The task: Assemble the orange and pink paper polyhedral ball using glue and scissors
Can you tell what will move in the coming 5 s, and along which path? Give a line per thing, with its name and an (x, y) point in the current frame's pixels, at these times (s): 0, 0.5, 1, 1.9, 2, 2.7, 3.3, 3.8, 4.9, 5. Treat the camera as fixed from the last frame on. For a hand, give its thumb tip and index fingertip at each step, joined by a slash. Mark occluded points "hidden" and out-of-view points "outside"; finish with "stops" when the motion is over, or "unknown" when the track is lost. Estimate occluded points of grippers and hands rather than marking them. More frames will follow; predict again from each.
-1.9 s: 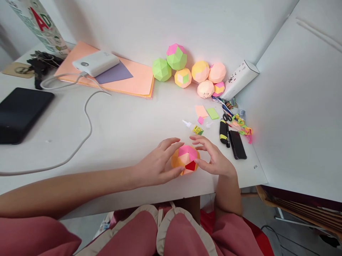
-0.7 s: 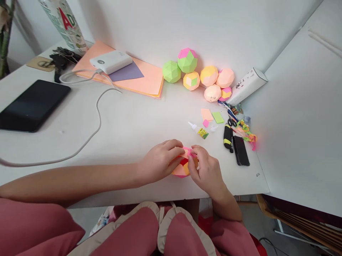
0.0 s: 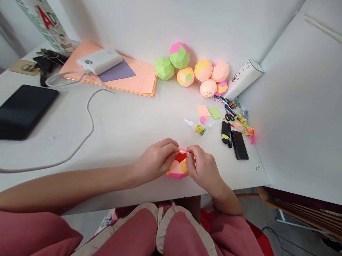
right hand: (189, 153)/(187, 155) (189, 154)/(186, 157) (188, 156)/(184, 158) (187, 158)/(183, 161) (187, 158)/(183, 160) (188, 158)/(186, 160) stops

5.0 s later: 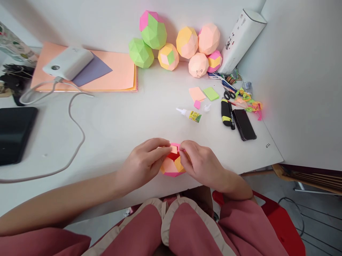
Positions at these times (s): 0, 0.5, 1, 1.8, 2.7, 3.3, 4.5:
orange and pink paper polyhedral ball: (173, 159) (174, 161) (176, 171) (177, 165) (174, 163) (165, 142) (168, 147)
left hand: (164, 151)/(173, 152) (167, 156)/(175, 153) (170, 166)/(181, 149) (173, 169)/(183, 144) (169, 168)/(182, 138) (164, 142)/(172, 121) (165, 148)/(173, 128)
right hand: (184, 152)/(181, 155) (182, 154)/(181, 152) (184, 164)/(180, 163) (185, 166)/(186, 162) (177, 164)/(172, 156) (170, 139)/(165, 134) (170, 145)/(168, 137)

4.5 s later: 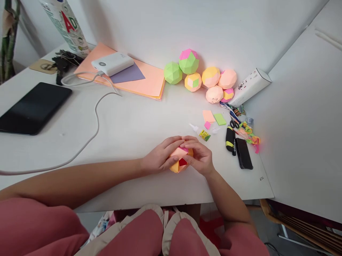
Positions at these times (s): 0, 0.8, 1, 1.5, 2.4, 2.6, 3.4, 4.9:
orange and pink paper polyhedral ball: (181, 158) (181, 158) (181, 157) (177, 145) (184, 147) (184, 147) (182, 149) (180, 150)
small glue bottle with yellow-green label: (202, 133) (202, 133) (202, 133) (202, 133) hidden hidden (203, 134) (212, 152)
left hand: (178, 158)/(188, 142) (178, 156)/(188, 144) (177, 153)/(186, 142) (172, 134)/(177, 128) (179, 142)/(178, 130) (178, 142)/(176, 129) (183, 160)/(180, 154) (183, 147)/(180, 151)
right hand: (183, 156)/(184, 149) (183, 156)/(184, 150) (188, 154)/(186, 146) (185, 149)/(184, 141) (195, 143)/(194, 138) (194, 146)/(194, 135) (209, 136)/(206, 131) (219, 163)/(219, 147)

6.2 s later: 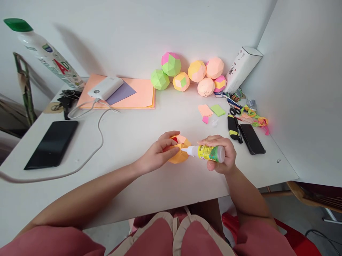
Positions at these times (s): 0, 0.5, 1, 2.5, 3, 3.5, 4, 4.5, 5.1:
orange and pink paper polyhedral ball: (178, 149) (178, 149) (177, 149) (179, 153) (180, 155) (174, 160) (175, 162) (176, 155) (180, 161)
small glue bottle with yellow-green label: (206, 152) (206, 152) (206, 151) (203, 143) (212, 131) (202, 136) stops
left hand: (182, 147)/(180, 151) (182, 146)/(180, 152) (182, 146)/(179, 152) (178, 145)/(180, 150) (177, 145)/(177, 151) (173, 151)/(169, 158) (175, 150)/(176, 149) (174, 149)/(174, 140) (181, 170)/(190, 147)
right hand: (207, 170)/(207, 145) (204, 171)/(208, 145) (205, 170)/(208, 146) (209, 148)/(208, 137) (217, 136)/(219, 127) (201, 139)/(203, 140) (186, 162)/(179, 147) (184, 159)/(189, 149) (190, 156)/(183, 158)

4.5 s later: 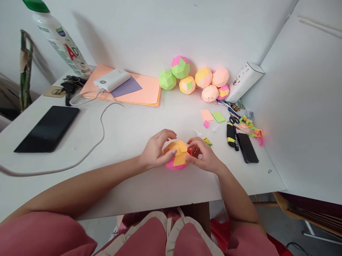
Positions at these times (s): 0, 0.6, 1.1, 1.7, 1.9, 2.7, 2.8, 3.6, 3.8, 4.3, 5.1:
orange and pink paper polyhedral ball: (176, 155) (181, 161) (181, 163) (181, 164) (181, 165) (182, 166) (182, 166) (180, 169) stops
left hand: (176, 149)/(177, 140) (181, 170)/(191, 148) (180, 171)/(193, 152) (178, 173)/(192, 153) (179, 173)/(193, 152) (183, 173)/(194, 152) (183, 173)/(194, 152) (184, 171)/(195, 152) (184, 169)/(194, 152) (182, 162)/(195, 152) (184, 158)/(196, 155)
right hand: (184, 160)/(189, 151) (190, 157)/(185, 158) (190, 159)/(187, 163) (189, 159)/(188, 162) (188, 160)/(187, 164) (189, 161)/(188, 166) (189, 162)/(189, 166) (188, 164)/(187, 169) (188, 165)/(188, 170) (188, 169)/(188, 173) (187, 170)/(187, 176)

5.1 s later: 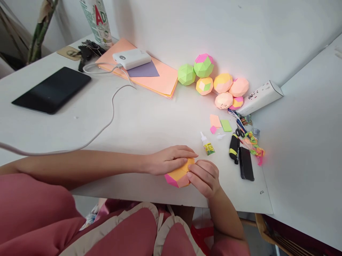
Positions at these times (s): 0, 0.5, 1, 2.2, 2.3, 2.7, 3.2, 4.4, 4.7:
orange and pink paper polyhedral ball: (180, 171) (178, 170) (181, 168) (186, 147) (186, 147) (187, 149) (186, 149) (186, 146) (185, 147)
left hand: (188, 160)/(199, 159) (185, 156)/(197, 155) (177, 172)/(198, 155) (183, 158)/(196, 139) (184, 159)/(195, 139) (186, 162)/(197, 143) (184, 157)/(197, 142) (182, 152)/(195, 144) (180, 151)/(197, 146)
right hand: (188, 173)/(187, 178) (187, 174)/(187, 180) (195, 171)/(191, 178) (206, 151)/(205, 148) (203, 150)/(199, 150) (196, 149)/(194, 153) (194, 149)/(193, 154) (192, 151)/(191, 145) (192, 152)/(189, 147)

